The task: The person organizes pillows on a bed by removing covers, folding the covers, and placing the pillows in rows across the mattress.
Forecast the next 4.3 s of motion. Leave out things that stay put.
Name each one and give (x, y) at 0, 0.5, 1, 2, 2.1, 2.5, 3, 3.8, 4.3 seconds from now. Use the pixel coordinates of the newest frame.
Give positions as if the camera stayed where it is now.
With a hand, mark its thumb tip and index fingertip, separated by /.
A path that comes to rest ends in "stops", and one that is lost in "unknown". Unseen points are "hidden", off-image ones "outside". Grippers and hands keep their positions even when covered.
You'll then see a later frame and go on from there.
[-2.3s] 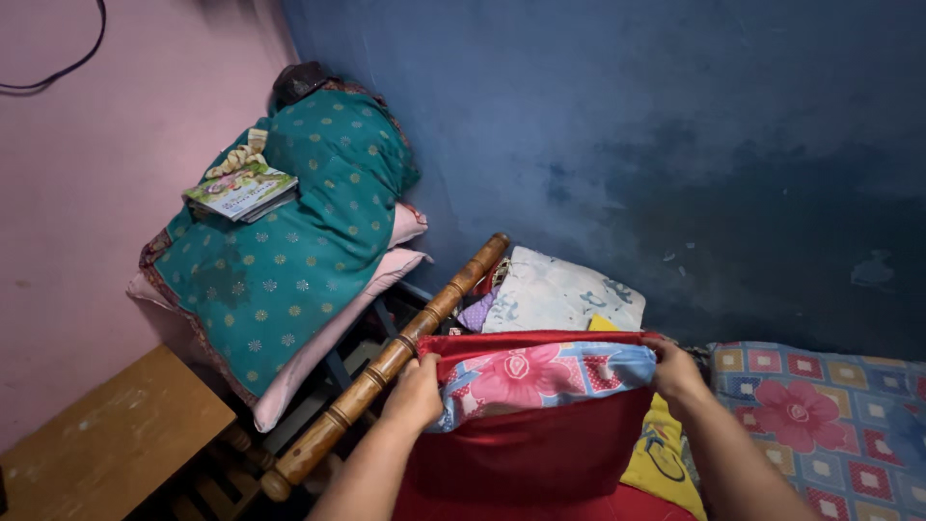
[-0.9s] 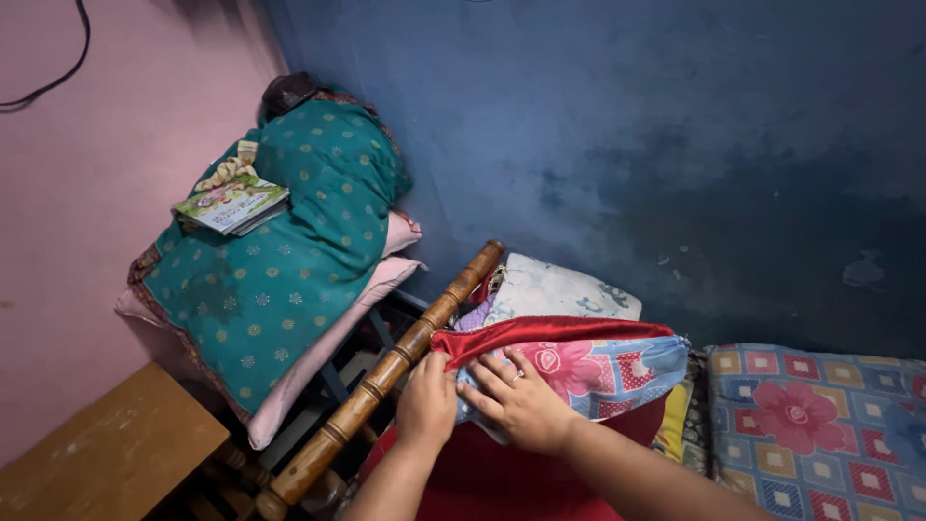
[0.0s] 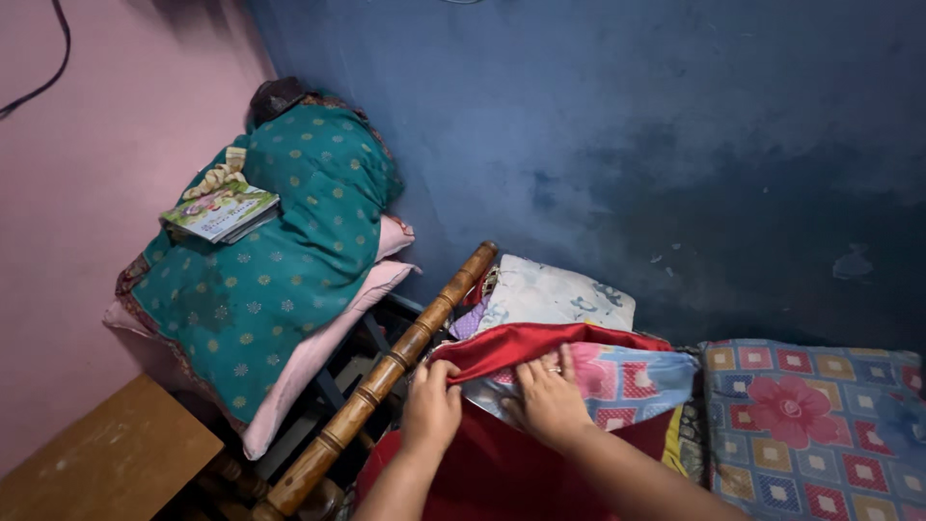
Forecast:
maroon embroidered cushion cover with red satin back: (528, 456) (524, 446) (531, 468) (554, 480) (552, 486) (547, 475) (547, 472) (512, 438) (513, 442)
blue checkered pillow with pink flower: (579, 388) (528, 388) (532, 403) (505, 435) (506, 429) (508, 418) (508, 424) (520, 393) (521, 399)
left hand: (457, 386)/(453, 372) (426, 392)/(419, 382) (438, 367)/(447, 342) (488, 366)/(497, 349) (491, 359)/(497, 346) (517, 354)/(511, 338) (522, 360)/(535, 344) (564, 382)/(577, 358) (568, 384)/(582, 357)
right hand: (505, 399)/(514, 364) (575, 357)/(588, 340) (548, 399)/(561, 374) (528, 407)/(551, 362) (536, 406)/(583, 358) (552, 397)/(570, 339) (563, 388)/(555, 364) (551, 428)/(559, 387) (567, 410)/(599, 368)

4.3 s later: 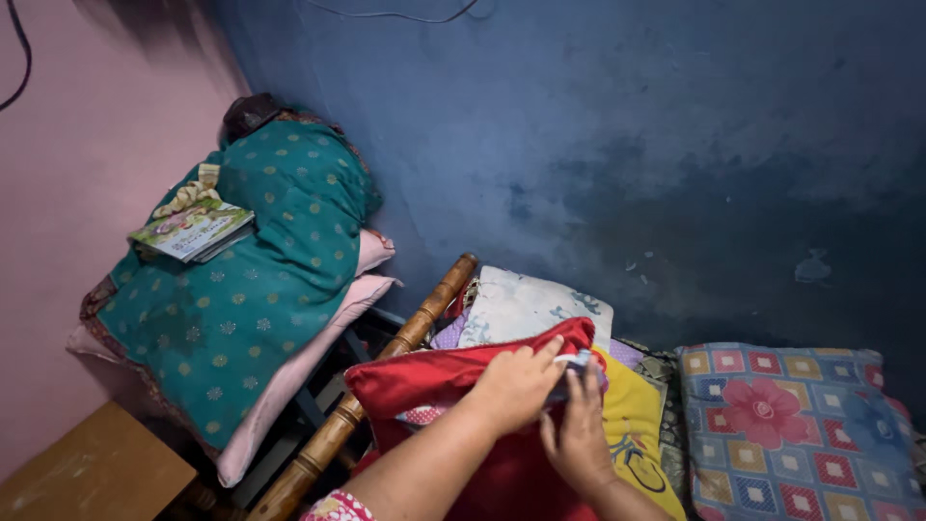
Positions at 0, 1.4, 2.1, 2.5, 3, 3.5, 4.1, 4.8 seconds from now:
maroon embroidered cushion cover with red satin back: (492, 449) (508, 444) (502, 444) (495, 452) (492, 461) (525, 494) (532, 475) (537, 445)
blue checkered pillow with pink flower: (499, 405) (486, 423) (471, 440) (475, 428) (470, 441) (524, 456) (535, 435) (518, 402)
left hand: (544, 389)/(558, 361) (490, 366)/(474, 354) (470, 390)/(458, 360) (471, 401)/(474, 362) (447, 407)/(460, 372) (467, 411)/(464, 372) (448, 381)/(442, 366) (456, 379)/(424, 360)
right hand: (544, 415)/(574, 371) (542, 372)/(540, 339) (512, 459)/(501, 441) (511, 426)/(511, 414) (532, 454)/(515, 411) (530, 398)/(527, 373) (536, 398)/(535, 363) (572, 396)/(568, 385)

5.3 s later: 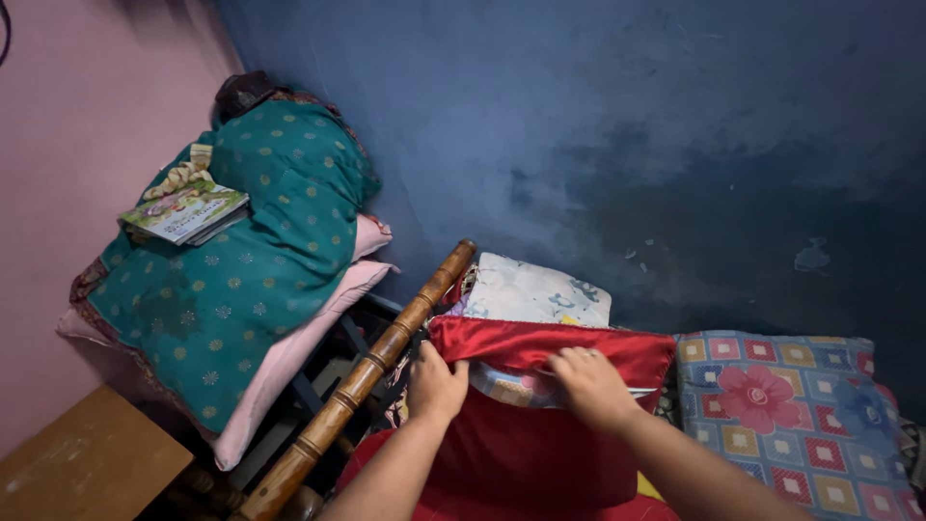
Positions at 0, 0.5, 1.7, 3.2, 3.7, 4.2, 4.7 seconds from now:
maroon embroidered cushion cover with red satin back: (538, 434) (538, 434) (526, 423) (525, 431) (507, 434) (504, 411) (511, 424)
blue checkered pillow with pink flower: (518, 388) (517, 393) (521, 381) (525, 382) (497, 386) (505, 369) (489, 391)
left hand: (463, 358)/(432, 352) (465, 362)/(435, 354) (418, 359)/(405, 349) (447, 382)/(443, 382) (397, 345)/(398, 341) (392, 347)/(400, 341) (391, 352)/(407, 344)
right hand: (564, 382)/(550, 363) (554, 363)/(543, 340) (620, 364)/(610, 351) (504, 383)/(522, 372) (564, 345)/(586, 345) (554, 397)/(552, 365) (502, 409)/(501, 397)

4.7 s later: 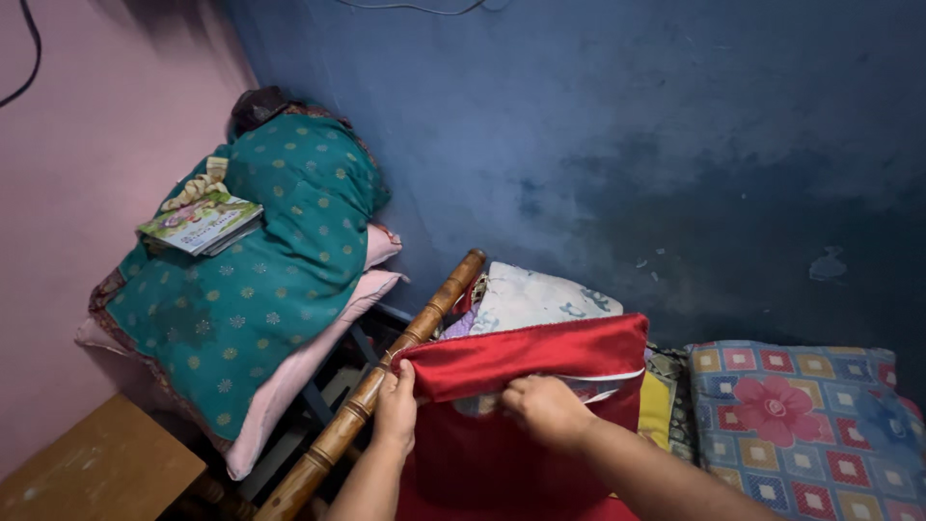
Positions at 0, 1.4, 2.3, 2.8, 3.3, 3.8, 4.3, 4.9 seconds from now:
maroon embroidered cushion cover with red satin back: (521, 434) (483, 412) (508, 447) (509, 415) (505, 405) (498, 417) (500, 425) (491, 396)
left hand: (402, 360)/(417, 353) (490, 383)/(483, 387) (463, 403)/(449, 370) (403, 336)/(397, 331) (408, 355)/(400, 350) (387, 380)/(393, 391) (404, 396)/(402, 389) (383, 375)/(386, 367)
right hand: (512, 419)/(511, 407) (486, 424)/(479, 405) (565, 376)/(564, 356) (585, 335)/(594, 321) (600, 358)/(606, 337) (604, 348)/(596, 374) (590, 397)/(586, 390) (607, 332)/(607, 326)

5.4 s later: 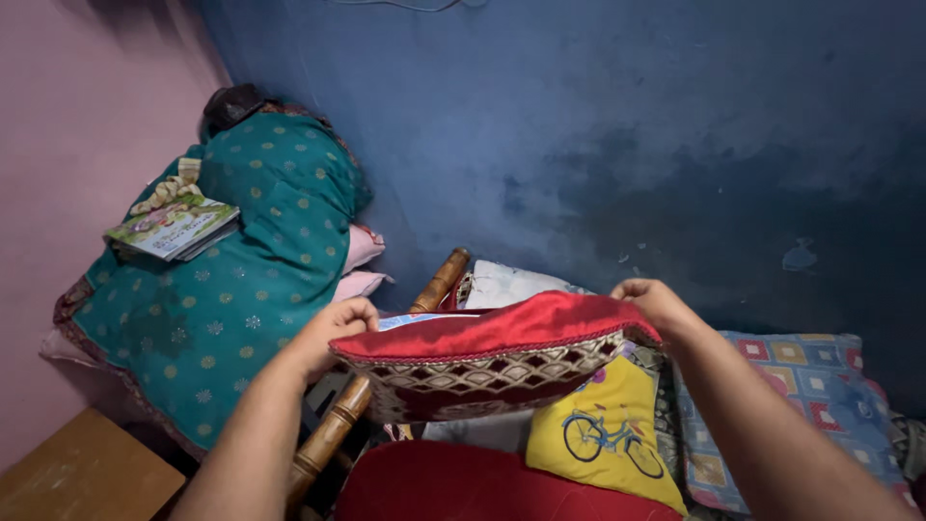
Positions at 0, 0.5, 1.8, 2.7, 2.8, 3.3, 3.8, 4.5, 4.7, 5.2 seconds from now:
maroon embroidered cushion cover with red satin back: (489, 362) (489, 388) (499, 410) (499, 416) (500, 414) (506, 422) (503, 423) (488, 430) (489, 429) (485, 414)
left hand: (369, 329)/(376, 327) (423, 329)/(428, 316) (475, 363)/(476, 350) (482, 358)/(484, 341) (488, 365)/(493, 341) (502, 369)/(493, 351) (501, 370)/(493, 357) (478, 378)/(472, 367) (473, 380)/(474, 362) (430, 327)/(432, 314)
right hand: (610, 304)/(612, 307) (560, 330)/(564, 333) (498, 373)/(480, 360) (487, 355)/(475, 347) (487, 358)/(477, 347) (494, 363)/(485, 354) (484, 371)/(473, 366) (469, 381)/(464, 378) (469, 377)/(456, 367) (504, 409)/(488, 404)

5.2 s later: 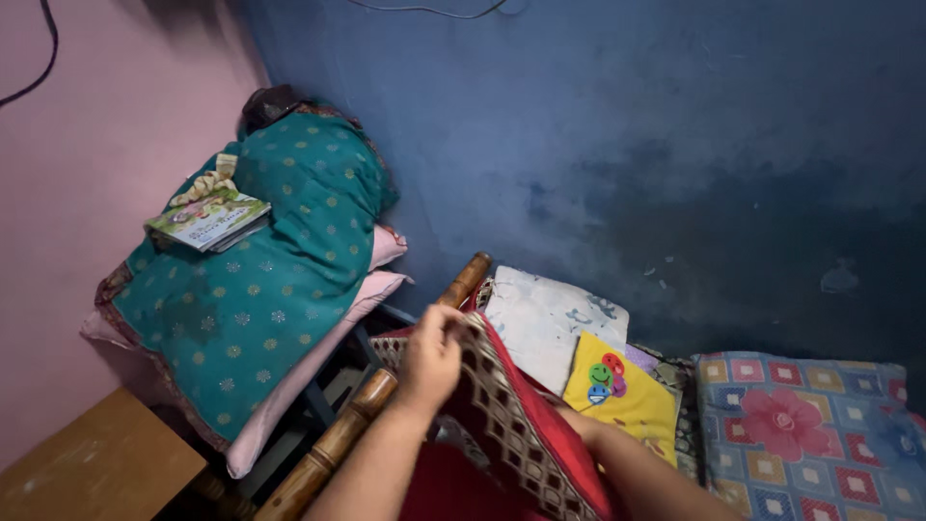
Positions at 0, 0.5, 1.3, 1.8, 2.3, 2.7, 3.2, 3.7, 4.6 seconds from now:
maroon embroidered cushion cover with red satin back: (506, 423) (504, 404) (496, 399) (491, 345) (520, 431) (520, 427) (514, 419) (503, 439) outside
left hand: (456, 331)/(459, 317) (402, 323)/(395, 322) (432, 342)/(410, 316) (366, 379)/(387, 384) (422, 411)/(419, 402) (403, 397)/(412, 392) (413, 412)/(412, 403) (421, 430)/(416, 409) (611, 515)/(599, 487)
right hand: (525, 418)/(509, 411) (557, 385)/(547, 377) (531, 412)/(533, 388) (599, 339)/(585, 334) (599, 384)/(599, 391) (596, 403)/(592, 406) (594, 410)/(591, 401) (591, 429)/(589, 425) outside

